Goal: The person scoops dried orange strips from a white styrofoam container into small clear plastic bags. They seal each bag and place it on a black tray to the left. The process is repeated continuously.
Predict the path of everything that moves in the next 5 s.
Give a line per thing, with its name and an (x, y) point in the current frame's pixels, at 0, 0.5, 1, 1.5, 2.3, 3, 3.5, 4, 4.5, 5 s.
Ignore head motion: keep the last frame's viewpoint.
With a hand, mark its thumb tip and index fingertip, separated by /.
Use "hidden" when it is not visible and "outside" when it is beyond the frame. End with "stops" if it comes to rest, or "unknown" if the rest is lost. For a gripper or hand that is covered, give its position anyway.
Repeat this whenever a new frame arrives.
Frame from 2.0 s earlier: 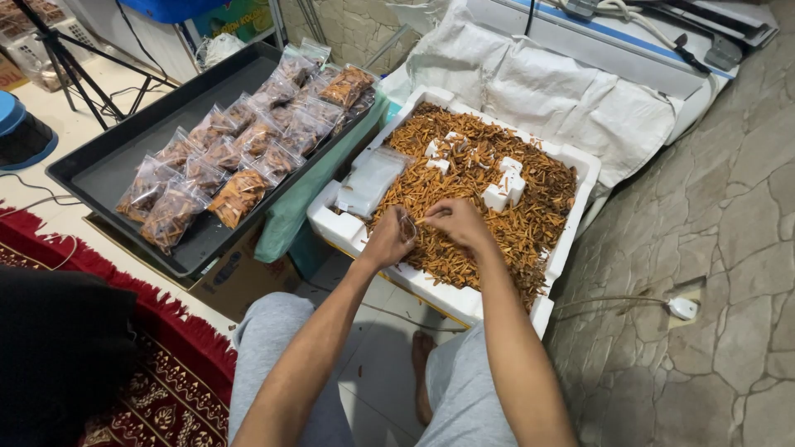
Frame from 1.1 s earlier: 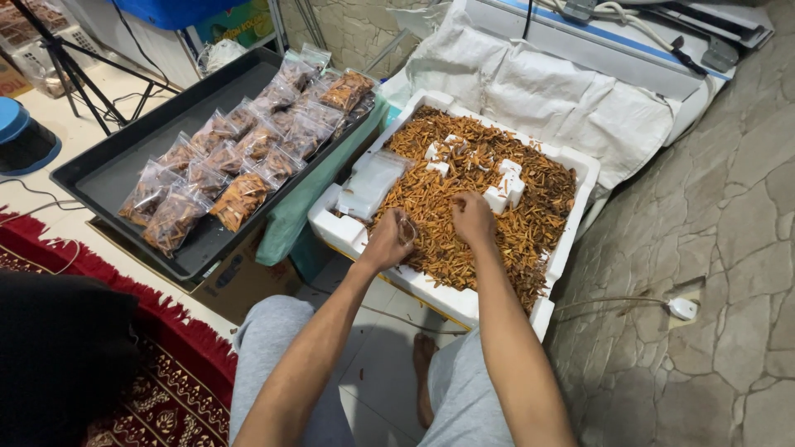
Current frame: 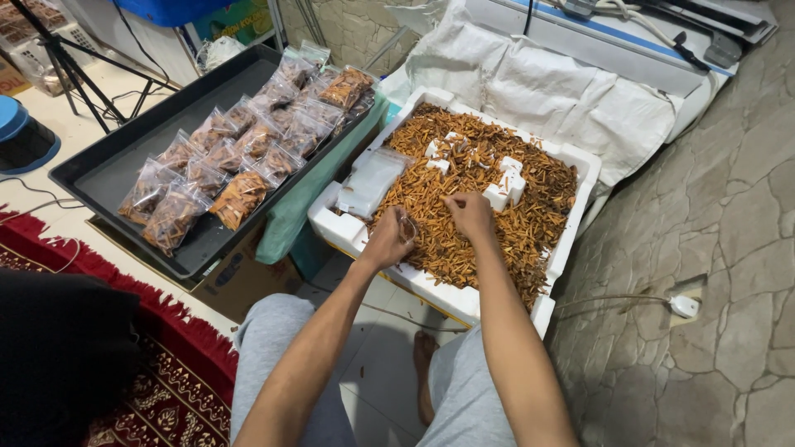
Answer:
small clear zip bag of orange strips: (407, 232) (405, 232) (406, 232) (407, 230) (418, 232) (413, 232) (416, 234) (415, 236) (416, 208) (393, 200)
left hand: (412, 244)/(405, 218) (415, 244)/(406, 220) (413, 244)/(405, 219) (415, 245)/(404, 214) (429, 236)/(421, 232) (433, 226)/(426, 226) (436, 232)/(417, 231) (427, 215)/(416, 233) (413, 212)/(407, 207) (390, 197)/(386, 199)
right hand: (446, 199)/(445, 200) (418, 233)/(419, 231) (409, 234)/(410, 238) (407, 233)/(408, 239) (428, 205)/(427, 202) (421, 207)/(421, 205) (424, 206)/(422, 207) (427, 217)/(424, 210) (445, 194)/(448, 191) (418, 192)/(419, 187)

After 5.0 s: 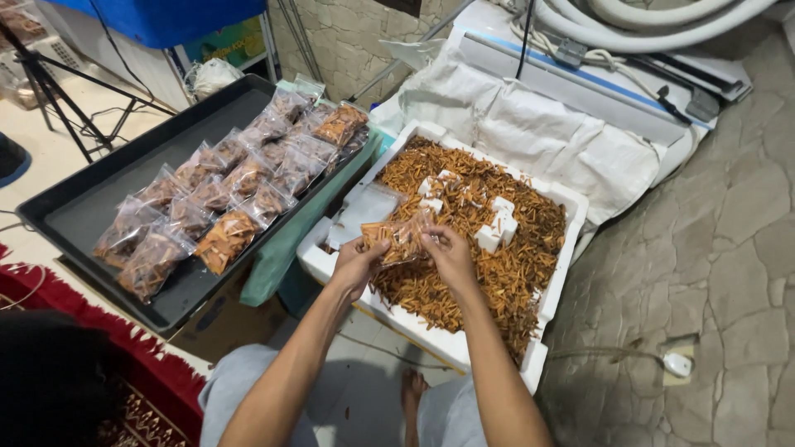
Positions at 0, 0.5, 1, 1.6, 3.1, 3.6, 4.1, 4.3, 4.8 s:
small clear zip bag of orange strips: (396, 241) (387, 230) (386, 227) (389, 227) (397, 231) (401, 235) stops
left hand: (393, 238)/(388, 237) (388, 223)/(382, 230) (382, 212)/(378, 224) (391, 210)/(388, 215) (397, 226)/(396, 214) (401, 218)/(403, 216) (402, 222)/(403, 222) stops
right hand: (423, 236)/(424, 229) (417, 218)/(418, 215) (417, 216)/(416, 214) (414, 221)/(415, 217) (423, 228)/(423, 221) (430, 217)/(426, 216) (422, 223)/(417, 219) (421, 224)/(415, 219) (427, 224)/(421, 219)

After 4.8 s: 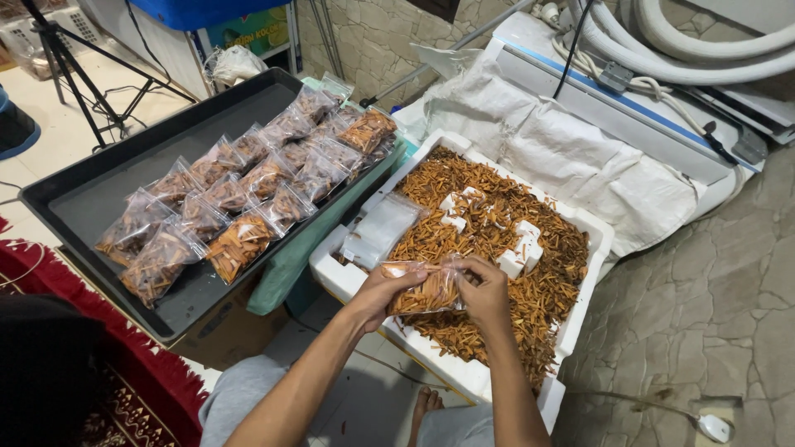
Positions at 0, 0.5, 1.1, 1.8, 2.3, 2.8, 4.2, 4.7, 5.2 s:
left hand: (432, 273)/(429, 268) (429, 268)/(428, 265) (421, 258)/(423, 256) (418, 257)/(423, 254) (421, 261)/(429, 257) (422, 262)/(426, 261) (434, 270)/(428, 261) (433, 274)/(426, 254) (429, 273)/(420, 255)
right hand: (451, 271)/(446, 266) (451, 270)/(437, 278) (462, 273)/(457, 266) (464, 267)/(466, 267) (457, 266)/(458, 259) (460, 268)/(460, 262) (465, 264)/(455, 260) (451, 279)/(450, 270) (456, 282)/(457, 265)

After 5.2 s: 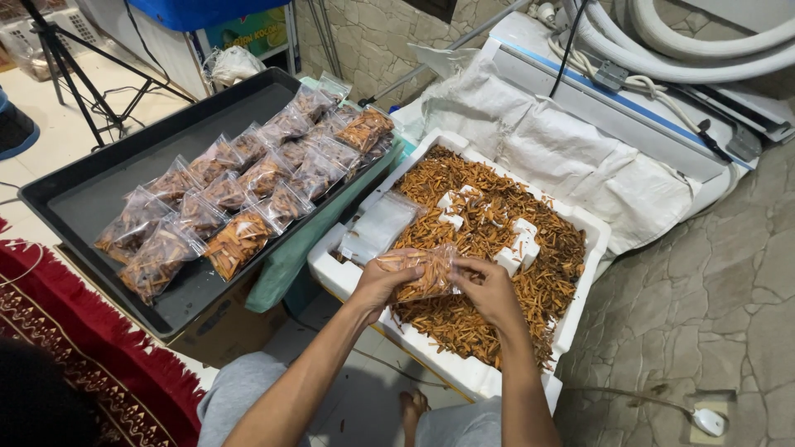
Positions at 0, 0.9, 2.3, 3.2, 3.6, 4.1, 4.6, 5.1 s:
left hand: (425, 270)/(417, 252) (427, 264)/(421, 251) (423, 255)/(428, 254) (440, 275)/(435, 257) (438, 277)/(435, 258) (429, 265)/(427, 251) stops
right hand: (452, 279)/(453, 262) (458, 261)/(457, 257) (463, 258)/(457, 255) (451, 264)/(448, 265) (446, 266)/(446, 267) (451, 258)/(446, 260) (453, 260)/(434, 259) (451, 263)/(449, 254)

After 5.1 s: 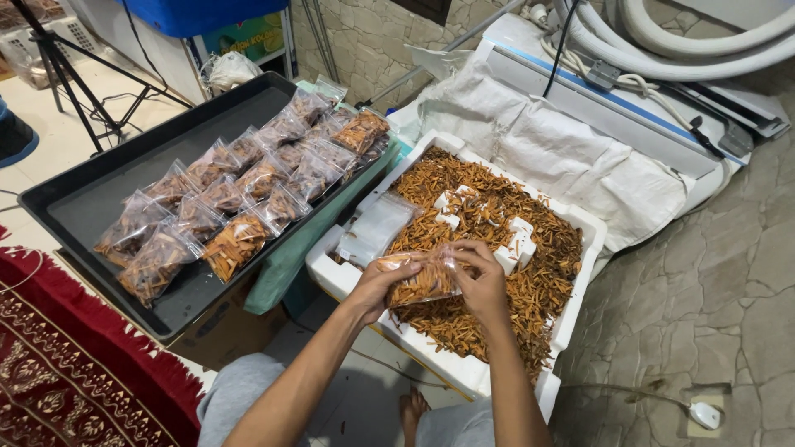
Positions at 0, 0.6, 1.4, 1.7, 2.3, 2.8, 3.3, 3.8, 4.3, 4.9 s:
small clear zip bag of orange strips: (421, 278) (419, 282) (422, 279) (422, 278) (421, 277) (419, 277) (420, 284) (420, 282) (427, 257) (428, 277)
left hand: (424, 265)/(424, 256) (426, 269)/(427, 260) (416, 256)/(418, 252) (415, 256)/(418, 250) (413, 255)/(415, 251) (413, 253)/(417, 249) (420, 262)/(424, 258) (426, 272)/(429, 259) (410, 243)/(411, 239) (448, 289)/(438, 284)

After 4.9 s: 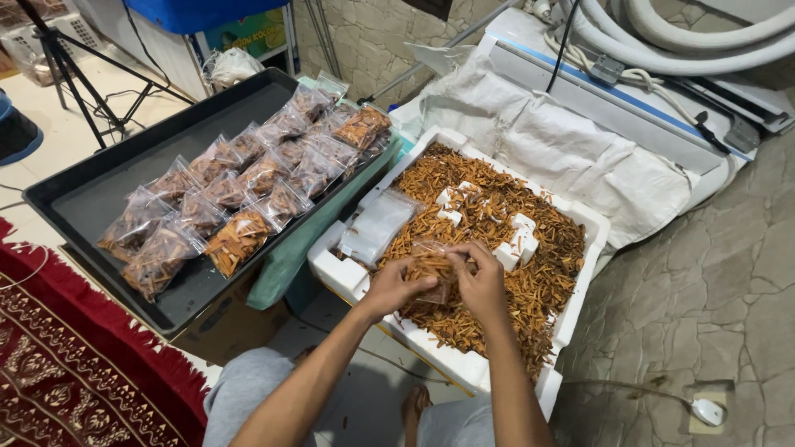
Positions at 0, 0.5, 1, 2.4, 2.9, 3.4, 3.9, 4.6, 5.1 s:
small clear zip bag of orange strips: (429, 273) (424, 281) (426, 283) (426, 307) (423, 296) (427, 283) (422, 261) (432, 261) (432, 262)
left hand: (448, 285)/(439, 281) (443, 293)/(437, 271) (444, 288)/(440, 261) (445, 309)/(442, 288) (445, 293)/(443, 269) (438, 264)/(439, 253) (402, 237)/(409, 233) (409, 252)/(408, 245) (416, 253)/(413, 250)
right hand: (452, 252)/(446, 255) (439, 265)/(438, 269) (442, 260)/(439, 264) (433, 273)/(426, 270) (434, 269)/(429, 278) (446, 264)/(443, 262) (435, 270)/(441, 255) (450, 261)/(452, 249) (433, 260)/(446, 264)

